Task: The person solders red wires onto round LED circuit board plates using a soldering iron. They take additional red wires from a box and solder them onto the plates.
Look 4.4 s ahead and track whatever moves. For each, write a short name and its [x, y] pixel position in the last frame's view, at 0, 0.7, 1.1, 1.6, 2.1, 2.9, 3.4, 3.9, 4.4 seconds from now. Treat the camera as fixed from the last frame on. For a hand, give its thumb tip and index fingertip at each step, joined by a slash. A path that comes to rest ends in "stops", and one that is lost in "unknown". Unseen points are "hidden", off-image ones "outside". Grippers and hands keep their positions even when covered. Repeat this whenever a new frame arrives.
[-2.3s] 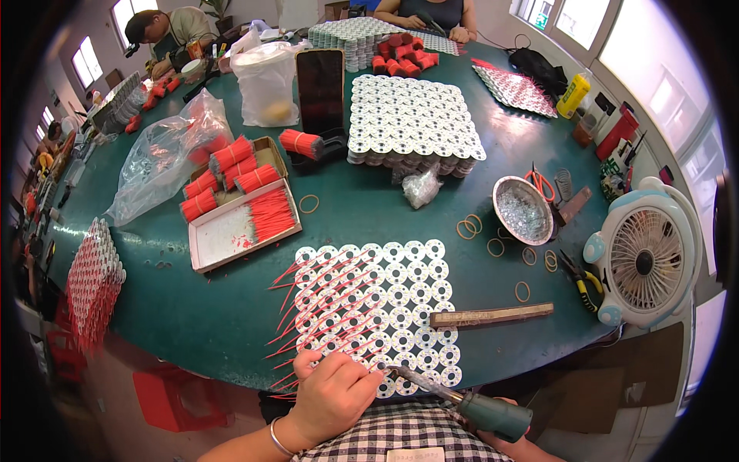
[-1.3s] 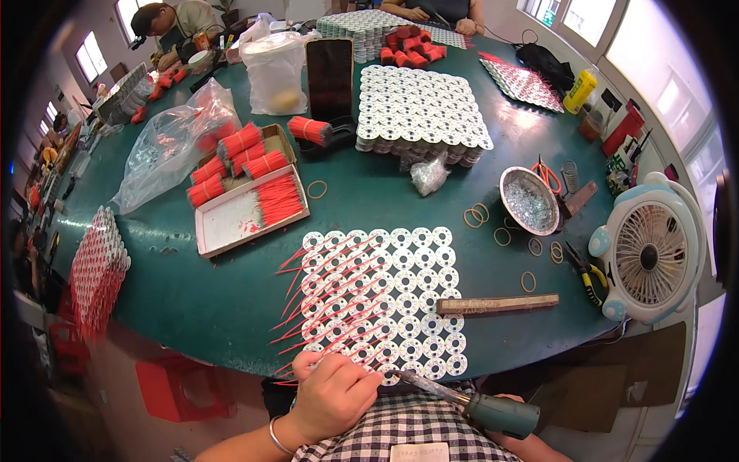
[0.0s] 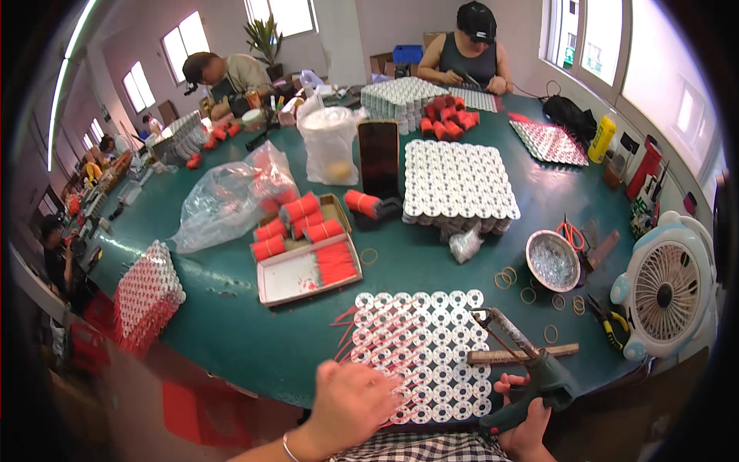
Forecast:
green soldering iron: [540, 372] [541, 361] [540, 365] [546, 358] [536, 436] [498, 452] [493, 454] [557, 418] [565, 317]
small bunch of red wires: hidden [341, 255] [328, 244] [329, 323] [404, 421] [416, 417] [415, 420] [397, 420] [418, 314]
left hand: [391, 390]/[392, 380] [340, 258]/[337, 255] [329, 249]/[328, 243] [322, 327]/[327, 322] [388, 426]/[404, 419] [410, 428]/[413, 424] [410, 429]/[412, 426] [389, 426]/[394, 421] [406, 324]/[415, 318]
right hand: [542, 400]/[529, 375] [542, 389]/[527, 367] [541, 392]/[528, 368] [546, 386]/[528, 363] [535, 445]/[514, 438] outside/[496, 458] outside/[493, 459] [556, 440]/[545, 417] [571, 348]/[566, 318]

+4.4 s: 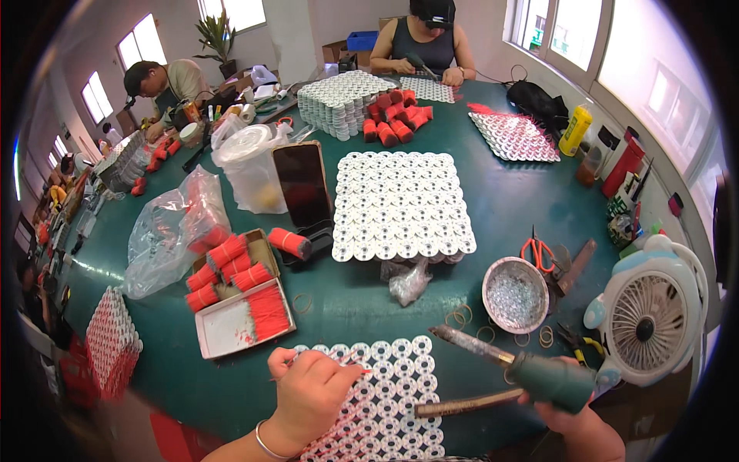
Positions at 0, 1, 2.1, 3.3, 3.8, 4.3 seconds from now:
green soldering iron: [525, 371] [454, 381] [468, 394] [484, 400] [462, 410] [456, 411]
small bunch of red wires: [358, 370] [375, 353] [383, 355] [377, 366] stops
left hand: [347, 379]/[354, 375] [370, 364]/[373, 360] [375, 365]/[377, 363] [370, 375]/[376, 369] [370, 383]/[378, 376] [371, 382]/[377, 376]
right hand: [529, 406]/[527, 370] [463, 407]/[472, 374] [471, 416]/[477, 396] [478, 424]/[482, 400] [463, 434]/[477, 403] [459, 437]/[472, 406]

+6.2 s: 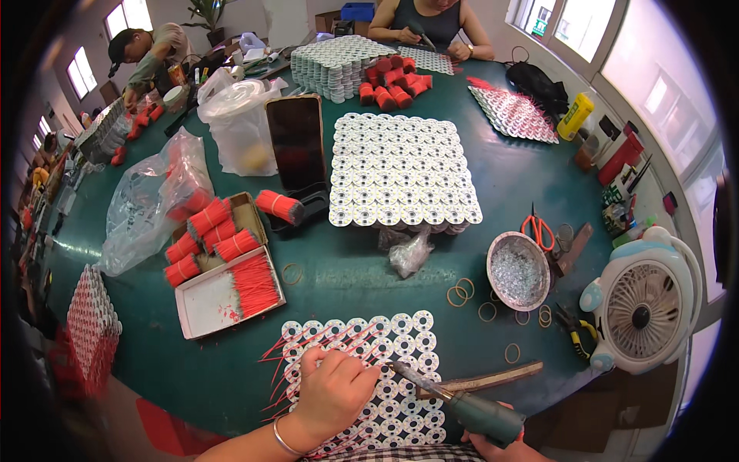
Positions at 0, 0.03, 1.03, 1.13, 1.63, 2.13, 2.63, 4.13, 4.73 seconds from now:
green soldering iron: [462, 408] [459, 408] [473, 415] [470, 414] [464, 415] [517, 382] [515, 376] [514, 370] [507, 377]
small bunch of red wires: hidden hidden hidden hidden hidden hidden [261, 263] [223, 267] [362, 414]
left hand: [368, 382]/[376, 374] [368, 382]/[376, 374] [376, 385]/[382, 380] [376, 386]/[382, 380] [378, 387]/[383, 380] [382, 381]/[384, 373] [257, 268]/[258, 259] [219, 270]/[225, 266] [359, 411]/[367, 414]
right hand: [465, 430]/[473, 410] [465, 430]/[473, 409] [473, 434]/[477, 419] [468, 435]/[475, 421] [465, 437]/[478, 415] [511, 417]/[499, 384] [511, 399]/[499, 379] [514, 398]/[503, 370] [509, 405]/[483, 388]

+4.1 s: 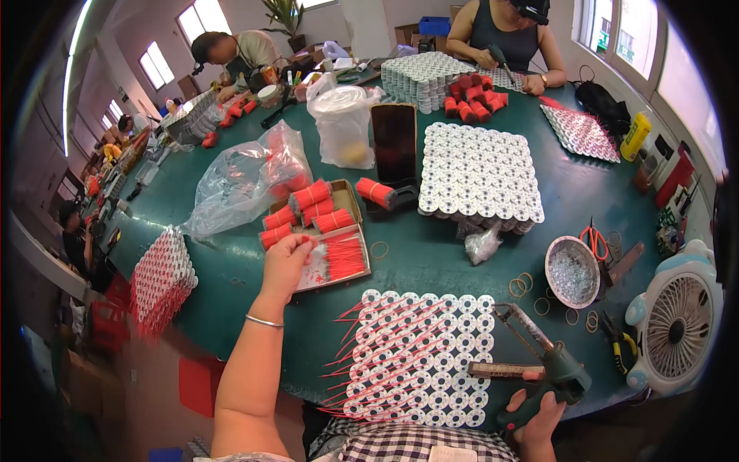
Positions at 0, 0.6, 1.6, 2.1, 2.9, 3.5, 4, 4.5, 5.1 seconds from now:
green soldering iron: [557, 365] [550, 372] [500, 421] [507, 421] [502, 427] [528, 423] [511, 433] [503, 432] [514, 436]
small bunch of red wires: [314, 241] [417, 382] [435, 367] [433, 367] [437, 368] [432, 369] [428, 383] stops
left hand: [310, 243]/[316, 241] [414, 379]/[420, 382] [428, 376]/[431, 372] [430, 375]/[429, 372] [428, 377]/[433, 372] [422, 377]/[424, 372] [420, 393]/[424, 388] stops
right hand: [552, 390]/[547, 367] [547, 396]/[526, 382] [491, 445]/[511, 415] [493, 444]/[507, 414] [496, 448]/[510, 424] [509, 444]/[509, 421] [494, 448]/[505, 425] [493, 453]/[515, 423] [493, 457]/[510, 430]

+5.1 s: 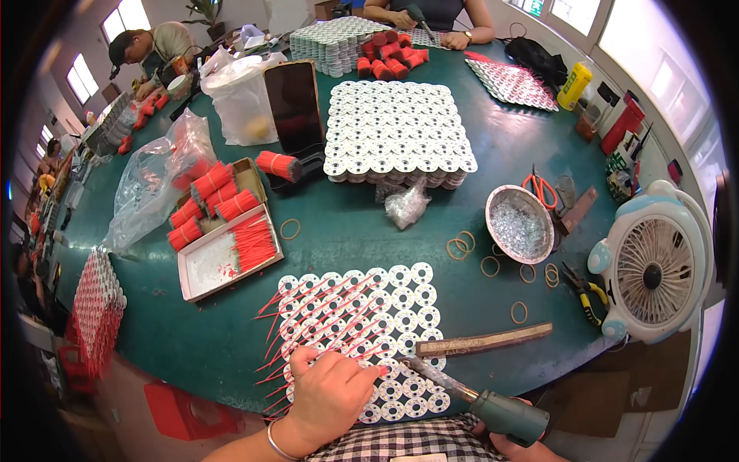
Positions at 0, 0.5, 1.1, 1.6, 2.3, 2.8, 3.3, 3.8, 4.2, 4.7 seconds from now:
green soldering iron: [488, 409] [478, 416] [496, 415] [483, 419] [468, 425] [486, 425] [473, 429] [496, 421] [480, 433] [469, 435]
small bunch of red wires: [376, 370] [380, 376] [385, 375] [377, 390] [378, 392] [382, 394] [385, 395] [381, 399] [382, 408] [382, 408]
left hand: [370, 381]/[374, 377] [370, 389]/[378, 382] [378, 386]/[381, 382] [369, 401]/[375, 397] [371, 403]/[377, 397] [377, 403]/[379, 399] [381, 404]/[382, 403] [375, 406]/[380, 401] [372, 420]/[380, 414] [374, 417]/[382, 414]
right hand: [472, 434]/[483, 403] [472, 438]/[484, 406] [480, 440]/[490, 408] [477, 442]/[486, 410] [469, 446]/[477, 414] [479, 443]/[490, 415] [474, 450]/[484, 419] [480, 441]/[491, 416] [477, 450]/[489, 421] [473, 455]/[482, 423]

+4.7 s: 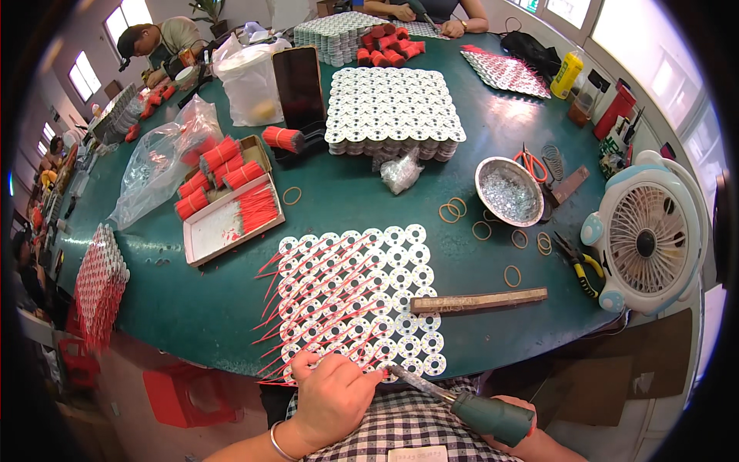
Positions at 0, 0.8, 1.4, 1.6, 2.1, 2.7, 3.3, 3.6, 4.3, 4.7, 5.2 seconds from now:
green soldering iron: [469, 409] [482, 410] [510, 396] [513, 388] [535, 329] [510, 260] [477, 276] [470, 273] [493, 278] [482, 291] [500, 284]
small bunch of red wires: [379, 373] [383, 376] [383, 378] [364, 383] [354, 289] [383, 249] [387, 250] stops
left hand: [371, 384]/[378, 379] [379, 386]/[379, 387] [376, 388]/[380, 387] [353, 393]/[362, 388] [352, 300]/[354, 291] [377, 261]/[383, 251] [376, 265]/[385, 253] unknown
right hand: [473, 431]/[482, 396] [489, 428]/[485, 414] [500, 417]/[490, 402] [515, 414]/[498, 395] [534, 350]/[519, 335] [525, 283]/[512, 270] [486, 301]/[489, 279] [484, 301]/[487, 274] [499, 303]/[496, 288] [489, 315]/[493, 295] [503, 309]/[499, 291]

